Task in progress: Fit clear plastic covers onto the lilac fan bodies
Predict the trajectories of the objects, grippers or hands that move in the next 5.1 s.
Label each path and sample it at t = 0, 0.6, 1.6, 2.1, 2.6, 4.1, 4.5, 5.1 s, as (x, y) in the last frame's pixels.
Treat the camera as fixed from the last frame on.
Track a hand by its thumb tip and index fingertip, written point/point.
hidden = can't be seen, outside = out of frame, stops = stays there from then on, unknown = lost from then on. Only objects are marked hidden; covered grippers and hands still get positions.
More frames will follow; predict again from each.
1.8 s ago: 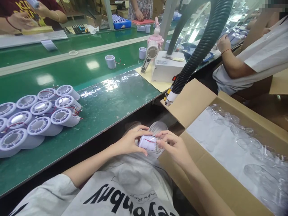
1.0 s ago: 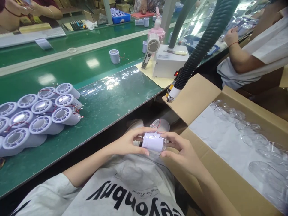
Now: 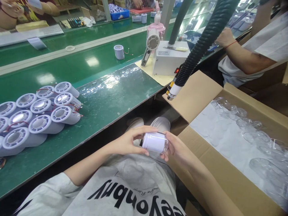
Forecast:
lilac fan body: (153, 142) (154, 141) (161, 114) (156, 129) (154, 129) hidden (101, 57) (101, 57)
clear plastic cover: (157, 143) (157, 141) (168, 118) (170, 132) (170, 134) hidden (101, 58) (101, 58)
lilac fan body: hidden hidden (85, 81) (85, 81) (85, 81) hidden (67, 80) (116, 118)
left hand: (150, 157)/(159, 130) (153, 154)/(158, 131) (162, 116)/(160, 106) (155, 137)/(158, 122) (151, 135)/(160, 138) unknown
right hand: (164, 131)/(159, 140) (166, 129)/(155, 147) (166, 123)/(169, 112) (171, 138)/(171, 123) (175, 137)/(173, 123) unknown

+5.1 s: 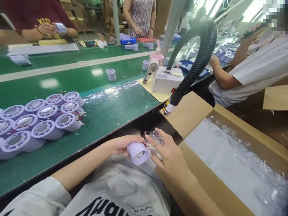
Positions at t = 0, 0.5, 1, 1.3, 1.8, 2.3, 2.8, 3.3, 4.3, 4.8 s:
lilac fan body: (117, 129) (142, 153) (146, 152) (147, 151) (147, 154) (148, 155) (148, 155) (149, 153) (119, 95) (108, 74)
clear plastic cover: (155, 142) (155, 153) (154, 153) (152, 152) (151, 155) (151, 155) (151, 156) (151, 153) (119, 95) (108, 75)
right hand: (154, 150)/(144, 136) (154, 151)/(153, 160) (157, 151)/(157, 154) (153, 163)/(153, 149) (155, 164)/(154, 147) (157, 152)/(154, 148) (159, 144)/(151, 158) (158, 161)/(154, 153) (238, 156)/(238, 154) unknown

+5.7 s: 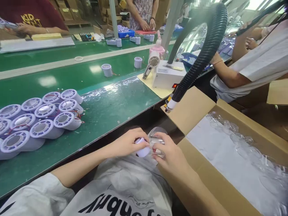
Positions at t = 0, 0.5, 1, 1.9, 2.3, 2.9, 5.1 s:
lilac fan body: (143, 148) (148, 147) (147, 150) (148, 152) (148, 153) (148, 150) (104, 69)
clear plastic cover: (157, 147) (156, 148) (151, 152) (150, 154) (150, 153) (150, 151) (104, 70)
lilac fan body: hidden hidden hidden hidden (93, 101) (93, 101) (127, 148)
left hand: (149, 145)/(149, 144) (148, 160)/(154, 138) (146, 165)/(153, 139) (146, 169)/(154, 140) (145, 169)/(154, 142) (147, 158)/(151, 138) (132, 126)/(137, 142)
right hand: (153, 151)/(152, 151) (160, 142)/(158, 149) (154, 160)/(154, 146) (159, 143)/(156, 149) (158, 138)/(150, 154) (153, 162)/(153, 146) (163, 161)/(155, 151)

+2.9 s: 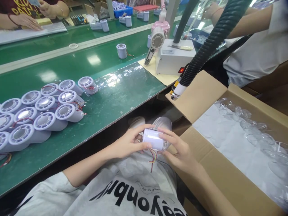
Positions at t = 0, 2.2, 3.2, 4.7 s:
lilac fan body: (153, 139) (127, 44) stops
clear plastic cover: (157, 140) (127, 45) stops
lilac fan body: (88, 85) (133, 138) (149, 137) (155, 141)
clear plastic cover: hidden (166, 146) (159, 141) (159, 141)
left hand: (153, 147)/(156, 127) (135, 115)/(142, 132) (155, 152)/(155, 131) (154, 158)/(160, 129)
right hand: (159, 151)/(158, 135) (169, 150)/(160, 140) (160, 135)/(160, 146) (165, 144)/(163, 135)

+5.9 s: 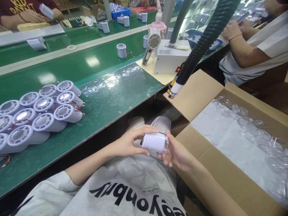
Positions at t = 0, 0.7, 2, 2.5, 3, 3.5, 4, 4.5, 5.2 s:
lilac fan body: (153, 142) (155, 142) (92, 55) stops
clear plastic cover: (157, 143) (157, 142) (93, 57) stops
lilac fan body: (68, 113) (68, 113) (68, 113) (68, 116) (125, 138) (139, 146) (146, 138) (148, 139) (150, 143)
clear plastic cover: hidden hidden hidden hidden (161, 150) (156, 140) (157, 140) (157, 140) (155, 143)
right hand: (162, 129)/(154, 146) (163, 149)/(157, 132) unknown

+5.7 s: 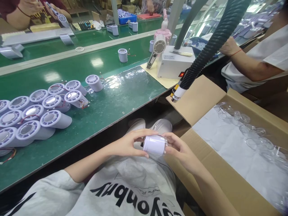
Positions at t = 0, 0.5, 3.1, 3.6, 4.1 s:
lilac fan body: (154, 145) (155, 146) (95, 51) stops
clear plastic cover: (158, 146) (159, 147) (96, 53) stops
lilac fan body: (76, 98) (76, 98) (76, 98) (76, 102) (118, 131)
left hand: (150, 158)/(160, 134) (150, 159)/(160, 133) (90, 61)/(86, 63) (69, 106)/(81, 96) (116, 116)/(120, 123)
right hand: (163, 145)/(160, 138) (166, 138)/(160, 143) unknown

